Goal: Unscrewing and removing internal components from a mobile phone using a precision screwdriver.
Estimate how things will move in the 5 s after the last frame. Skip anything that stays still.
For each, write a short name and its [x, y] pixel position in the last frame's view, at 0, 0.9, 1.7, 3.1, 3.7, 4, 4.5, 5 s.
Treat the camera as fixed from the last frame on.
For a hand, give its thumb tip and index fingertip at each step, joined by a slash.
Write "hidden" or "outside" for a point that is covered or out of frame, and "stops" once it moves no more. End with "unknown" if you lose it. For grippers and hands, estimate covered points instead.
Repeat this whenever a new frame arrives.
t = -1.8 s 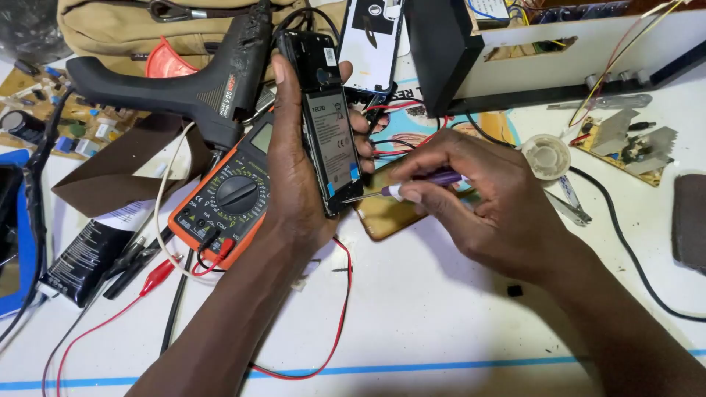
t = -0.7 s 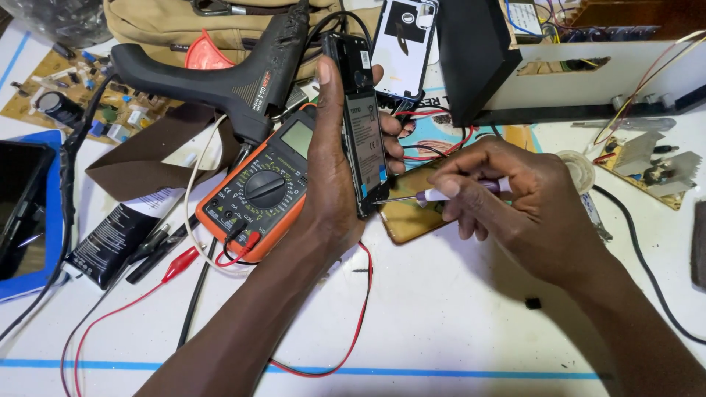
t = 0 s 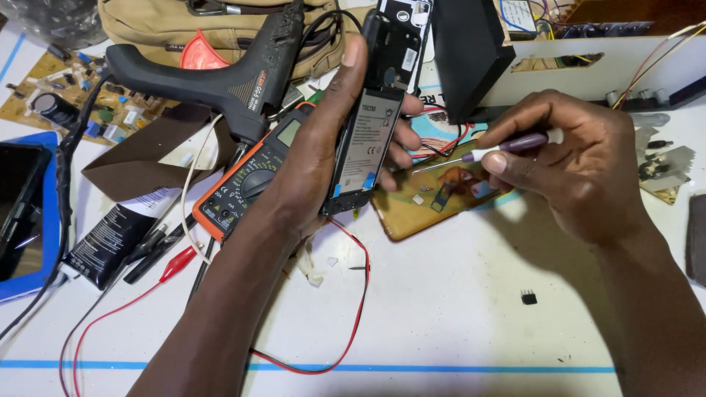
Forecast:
opened Tecno smartphone: [373, 121] [401, 163] [361, 128] [352, 127] [347, 128] [349, 128] [347, 127] [372, 124]
purple and white precision screwdriver: [488, 153] [528, 120] [427, 211] [427, 208] [433, 202] [435, 199] [435, 204] [499, 152]
left hand: [346, 47]/[424, 113] [417, 104]/[421, 177] [316, 49]/[406, 114] [306, 61]/[382, 100] [296, 69]/[373, 98] [296, 70]/[374, 99] [296, 72]/[374, 98] [331, 51]/[422, 107]
right hand: [488, 159]/[493, 143] [523, 117]/[535, 112] [417, 218]/[418, 199] [430, 207]/[415, 185] [441, 202]/[433, 193] [439, 206]/[433, 193] [434, 206]/[430, 199] [494, 155]/[500, 143]

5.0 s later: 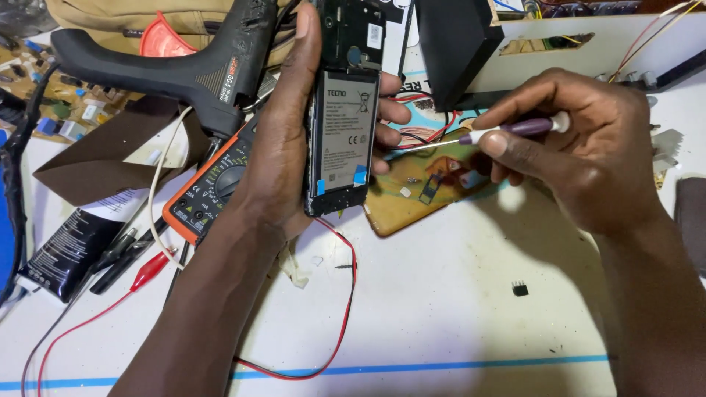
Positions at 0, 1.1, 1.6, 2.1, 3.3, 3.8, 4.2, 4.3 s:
opened Tecno smartphone: [347, 108] [371, 142] [317, 99] [323, 102] [333, 112] [327, 108] stops
purple and white precision screwdriver: [485, 136] [529, 101] [434, 180] [427, 182] [424, 171] stops
left hand: [296, 24]/[403, 89] [372, 66]/[422, 145] [238, 27]/[381, 48] [249, 29]/[380, 55] [268, 48]/[373, 66] [256, 46]/[366, 58] stops
right hand: [481, 139]/[487, 126] [531, 86]/[540, 93] [437, 179]/[444, 163] [427, 179]/[434, 166] [431, 176]/[415, 156] [434, 173]/[434, 145] [412, 192]/[427, 149] [428, 169]/[426, 160]

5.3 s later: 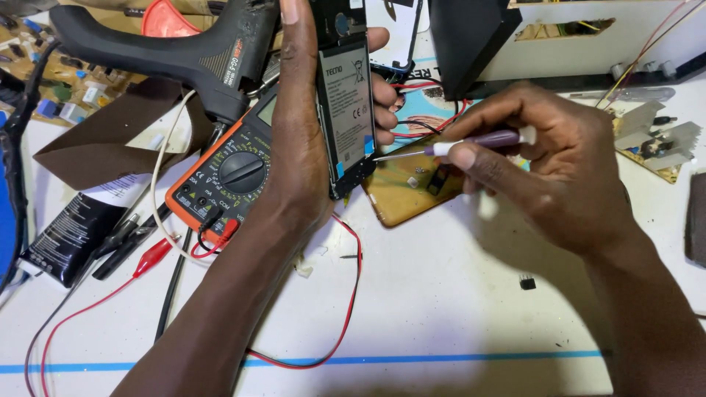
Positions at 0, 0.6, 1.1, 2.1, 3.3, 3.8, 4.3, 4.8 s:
opened Tecno smartphone: [344, 92] [346, 95] [367, 104] [379, 128] [335, 97] stops
purple and white precision screwdriver: [452, 148] [443, 154] [513, 111] [534, 97] [428, 193] [422, 187] [431, 174] [435, 172]
left hand: [280, 19]/[390, 36] [285, 26]/[391, 40] [311, 22]/[420, 85] [365, 38]/[419, 130] [268, 17]/[395, 64] [277, 26]/[385, 67] [274, 26]/[381, 65] [267, 29]/[376, 61]
right hand: [455, 151]/[461, 134] [443, 159]/[445, 145] [513, 104]/[521, 101] [542, 87]/[546, 81] [431, 189]/[435, 180] [422, 182]/[406, 206] [417, 182]/[420, 157] [426, 189]/[426, 156]

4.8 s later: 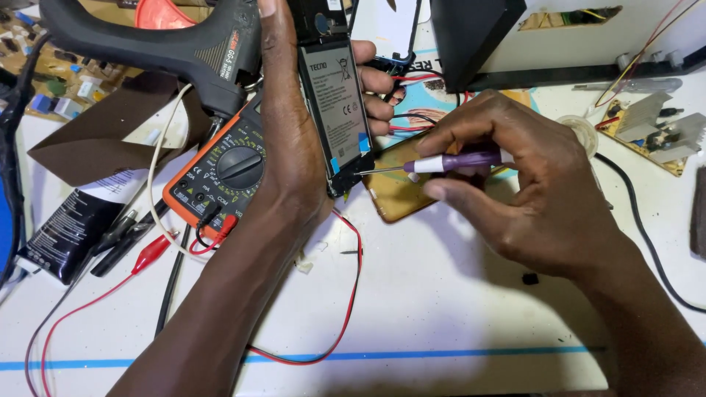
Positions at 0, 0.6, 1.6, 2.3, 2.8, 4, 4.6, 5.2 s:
opened Tecno smartphone: [333, 88] [333, 90] [336, 89] [333, 89] [334, 91] [337, 93] [346, 97] [368, 106]
purple and white precision screwdriver: [434, 164] [434, 167] [435, 161] [433, 163] [432, 164] [432, 171] [477, 135] [500, 115]
left hand: [257, 15]/[373, 50] [259, 17]/[373, 51] [267, 19]/[379, 51] [264, 25]/[373, 49] [264, 25]/[373, 51] [268, 29]/[374, 53] [299, 29]/[383, 59] [325, 28]/[421, 83]
right hand: [424, 183]/[424, 149] [427, 170]/[432, 156] [430, 164]/[431, 156] [423, 169]/[429, 155] [419, 173]/[426, 160] [434, 163]/[431, 155] [463, 138]/[477, 131] [487, 123]/[503, 101]

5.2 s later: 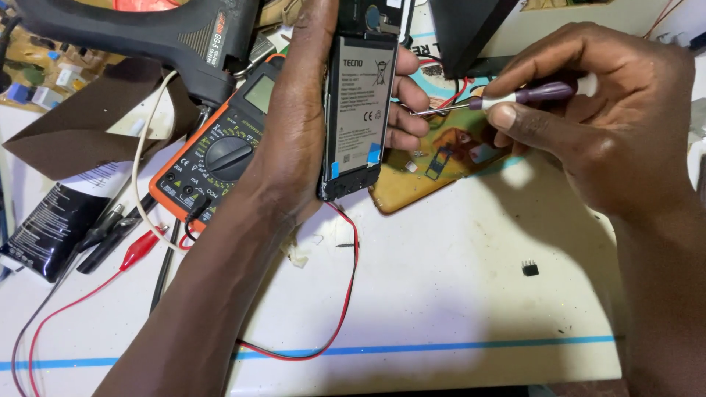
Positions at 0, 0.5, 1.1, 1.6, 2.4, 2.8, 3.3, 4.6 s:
opened Tecno smartphone: [362, 90] [382, 111] [337, 47] [335, 52] [334, 59] [336, 63] [342, 65] [339, 68]
purple and white precision screwdriver: [501, 100] [539, 76] [441, 151] [450, 160] [426, 155] [426, 162] [433, 146] [436, 146]
left hand: [314, 4]/[418, 66] [393, 25]/[411, 123] outside outside outside/[372, 15] outside/[374, 25] [288, 4]/[362, 15] [286, 9]/[359, 15]
right hand: [487, 108]/[504, 85] [523, 76]/[539, 63] [441, 151]/[463, 130] [455, 148]/[467, 137] [439, 145]/[419, 163] [423, 159]/[410, 152] [434, 150]/[422, 151] [421, 165]/[419, 138]

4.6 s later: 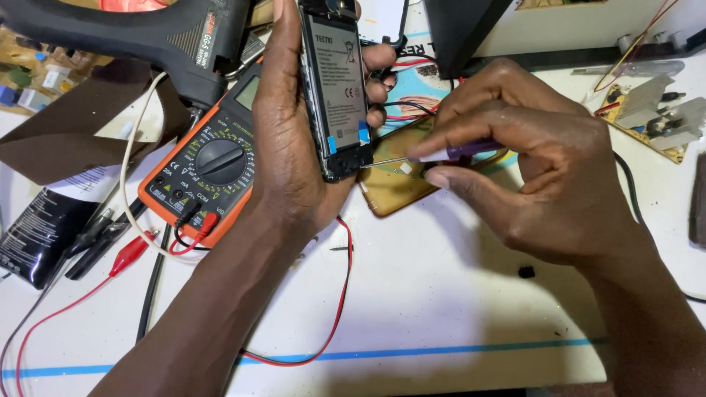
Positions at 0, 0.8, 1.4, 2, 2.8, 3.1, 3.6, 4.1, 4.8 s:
opened Tecno smartphone: [335, 73] [333, 72] [329, 71] [330, 71] [330, 72] [329, 72] [335, 76] [351, 84] [356, 90]
purple and white precision screwdriver: [436, 153] [434, 152] [436, 147] [436, 149] [438, 150] [455, 138] [532, 132] [468, 224] [458, 169]
left hand: [280, 13]/[356, 18] [275, 15]/[349, 21] [278, 15]/[343, 31] [276, 15]/[346, 34] [278, 15]/[346, 34] [274, 17]/[345, 32] [275, 21]/[348, 34] [297, 25]/[369, 54] [302, 22]/[361, 42]
right hand: [421, 172]/[418, 144] [423, 162]/[422, 151] [434, 152]/[432, 134] [437, 138]/[435, 128] [428, 153]/[424, 143] [444, 139]/[452, 125] [414, 165]/[489, 157] [393, 172]/[451, 213] [422, 171]/[449, 181]

